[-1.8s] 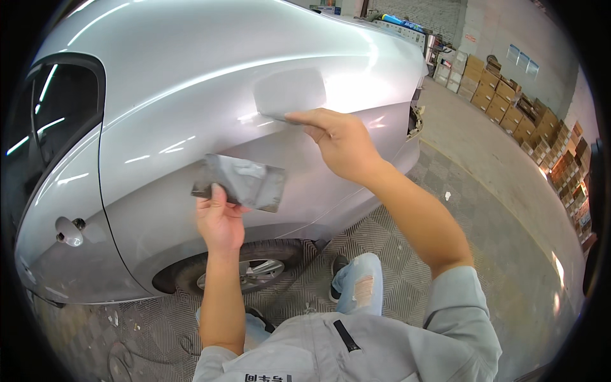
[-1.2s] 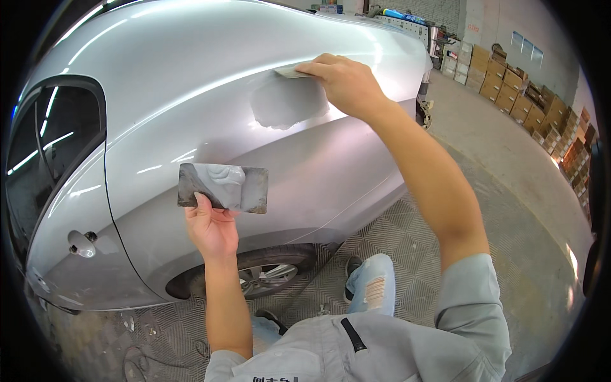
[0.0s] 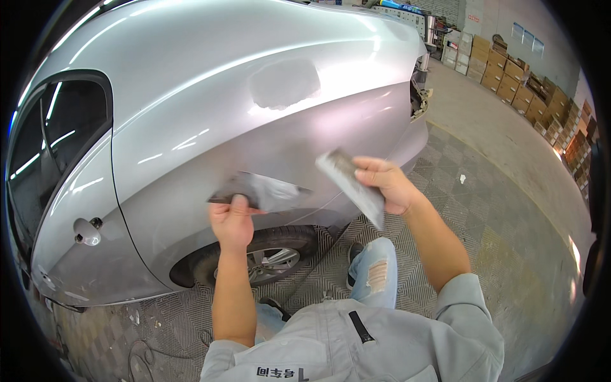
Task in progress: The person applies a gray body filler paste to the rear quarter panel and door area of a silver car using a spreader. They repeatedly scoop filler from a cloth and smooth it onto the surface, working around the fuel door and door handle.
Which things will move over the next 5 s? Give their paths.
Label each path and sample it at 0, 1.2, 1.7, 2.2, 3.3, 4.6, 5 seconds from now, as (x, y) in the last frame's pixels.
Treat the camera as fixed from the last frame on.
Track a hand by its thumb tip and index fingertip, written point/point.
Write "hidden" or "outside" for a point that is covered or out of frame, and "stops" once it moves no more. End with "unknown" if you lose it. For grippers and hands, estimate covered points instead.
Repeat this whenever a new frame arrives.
metal plate heaped with gray filler: (260, 193) (275, 261) (273, 260) (278, 266) (275, 258) (270, 308) (288, 328)
stained metal filler spreader: (351, 186) (303, 214) (329, 210) (309, 216) (356, 213) (365, 295) (361, 329)
left hand: (243, 195)/(246, 184) (240, 246)/(250, 234) (240, 244)/(248, 232) (249, 250)/(257, 240) (255, 259)/(261, 247) (248, 310)/(248, 296) (274, 332)/(273, 321)
right hand: (352, 176)/(340, 171) (315, 222)/(320, 207) (333, 214)/(338, 201) (320, 223)/(327, 208) (364, 215)/(365, 206) (367, 285)/(350, 275) (356, 322)/(338, 322)

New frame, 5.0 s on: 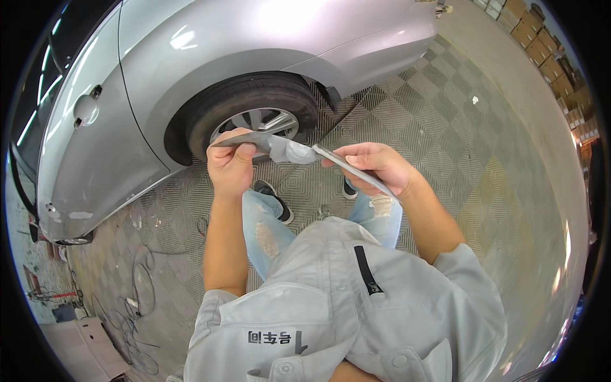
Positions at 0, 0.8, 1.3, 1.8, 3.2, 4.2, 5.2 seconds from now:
metal plate heaped with gray filler: (267, 146) (276, 166) (249, 188) (222, 219) (136, 223) (164, 213) (161, 210)
stained metal filler spreader: (353, 171) (325, 131) (335, 154) (273, 195) (153, 240) (134, 102) (133, 98)
left hand: (251, 148)/(252, 138) (252, 167)/(254, 155) (230, 193)/(233, 186) (209, 221)/(215, 213) (131, 231)/(134, 226) (157, 210)/(160, 203) (155, 207)/(158, 200)
right hand: (347, 156)/(328, 161) (334, 148)/(326, 139) (342, 151)/(337, 144) (279, 191)/(277, 187) (165, 246)/(150, 243) (143, 108)/(129, 105) (143, 103)/(128, 98)

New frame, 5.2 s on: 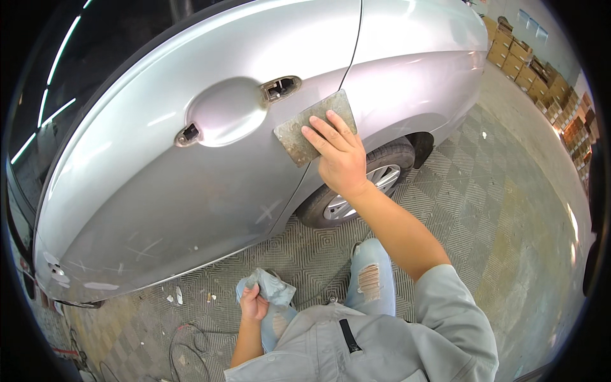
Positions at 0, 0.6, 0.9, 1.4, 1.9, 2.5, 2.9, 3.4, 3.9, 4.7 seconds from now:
metal plate heaped with gray filler: (266, 287) (268, 287) (276, 271) (280, 210) (253, 227) (254, 231) (257, 229) (269, 225) (290, 249) (251, 261)
stained metal filler spreader: (315, 127) (317, 109) (326, 137) (329, 197) (313, 116) (310, 131) (354, 148) (335, 221) (367, 164) (328, 123)
left hand: (256, 286)/(258, 276) (257, 285)/(258, 275) (260, 270)/(261, 259) (252, 212)/(253, 200) (225, 231)/(226, 215) (228, 233)/(229, 219) (231, 233)/(232, 217) (240, 228)/(241, 213) (265, 251)/(266, 238) (228, 262)/(228, 250)
right hand: (329, 139)/(309, 125) (332, 129)/(313, 115) (340, 150)/(322, 137) (347, 207)/(336, 197) (329, 132)/(306, 115) (327, 149)/(304, 134) (359, 163)/(350, 147) (355, 219)/(353, 214) (372, 159)/(367, 150) (338, 119)/(340, 114)

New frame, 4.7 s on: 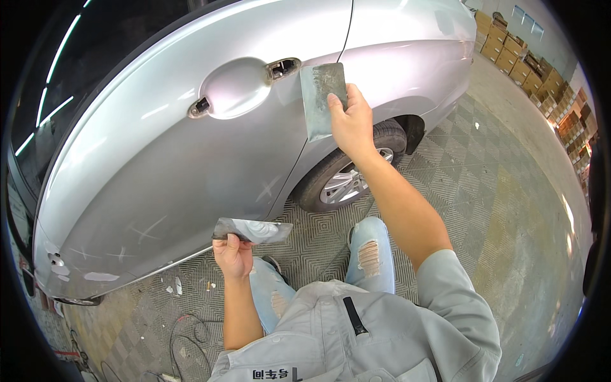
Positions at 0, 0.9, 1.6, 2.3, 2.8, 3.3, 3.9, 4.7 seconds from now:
metal plate heaped with gray filler: (253, 231) (245, 234) (238, 230) (266, 243) (257, 309) (230, 338) (240, 339) (243, 325)
stained metal filler spreader: (324, 100) (312, 107) (297, 152) (328, 204) (289, 287) (250, 315) (272, 303) (279, 260)
left hand: (230, 233)/(230, 222) (221, 239)/(221, 227) (215, 236)/(217, 224) (242, 255)/(244, 241) (241, 321)/(238, 312) (220, 349)/(215, 342) (227, 349)/(224, 340) (233, 333)/(230, 326)
right hand: (332, 96)/(334, 93) (320, 101)/(324, 100) (308, 152)/(312, 152) (354, 201)/(344, 201) (318, 281)/(308, 282) (267, 314)/(258, 310) (266, 294)/(261, 291) (287, 258)/(278, 251)

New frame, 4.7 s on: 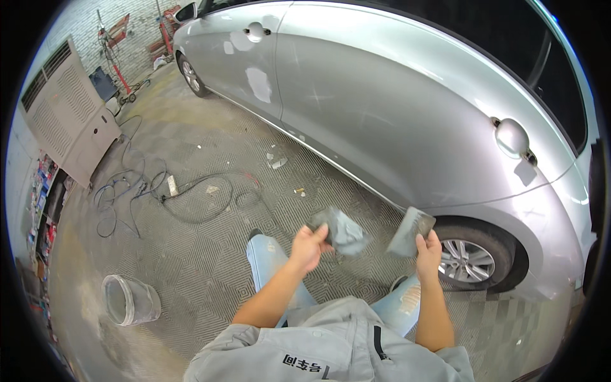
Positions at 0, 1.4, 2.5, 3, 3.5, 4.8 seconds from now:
metal plate heaped with gray filler: (340, 231) (342, 213) (282, 198) (284, 176) (258, 136) (247, 114)
stained metal filler spreader: (411, 232) outside (338, 202) (329, 194) (288, 152) (255, 117)
left hand: (325, 225)/(330, 220) (344, 206)/(346, 209) (278, 186)/(281, 187) (279, 167)/(283, 169) (255, 132)/(259, 132) (241, 111)/(245, 110)
right hand: (418, 237)/(418, 227) outside (342, 206)/(346, 204) (332, 196)/(338, 196) (286, 152)/(297, 149) (260, 121)/(256, 114)

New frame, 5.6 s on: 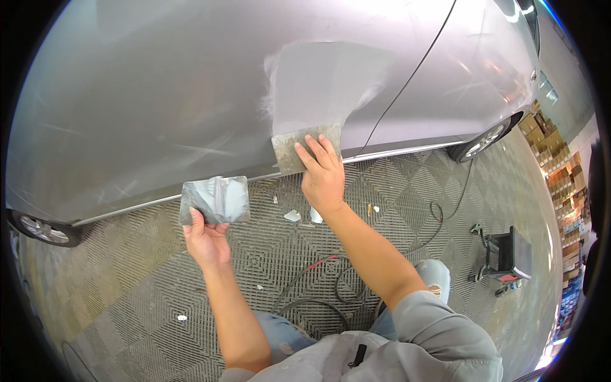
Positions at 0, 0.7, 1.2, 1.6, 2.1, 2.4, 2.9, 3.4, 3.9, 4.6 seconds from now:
metal plate heaped with gray filler: (215, 201) (227, 200) (230, 200) (232, 199) (235, 198) (236, 198) (237, 198) (236, 198) (294, 201) (252, 198)
stained metal filler spreader: (306, 148) (307, 147) (322, 95) (341, 108) (333, 133) (347, 76) (340, 122) (312, 136) (353, 157) (371, 64)
left hand: (190, 209)/(194, 200) (201, 207)/(205, 197) (205, 206)/(209, 196) (206, 204)/(209, 195) (209, 204)/(212, 194) (210, 204)/(211, 192) (212, 201)/(216, 191) (212, 203)/(215, 192) (271, 201)/(274, 186) (224, 203)/(228, 188)
right hand: (314, 162)/(300, 143) (314, 163)/(298, 143) (326, 117)/(314, 94) (348, 134)/(338, 109) (341, 151)/(330, 128) (353, 101)/(347, 72) (345, 145)/(337, 121) (313, 153)/(303, 135) (362, 158)/(350, 154) (385, 80)/(382, 62)

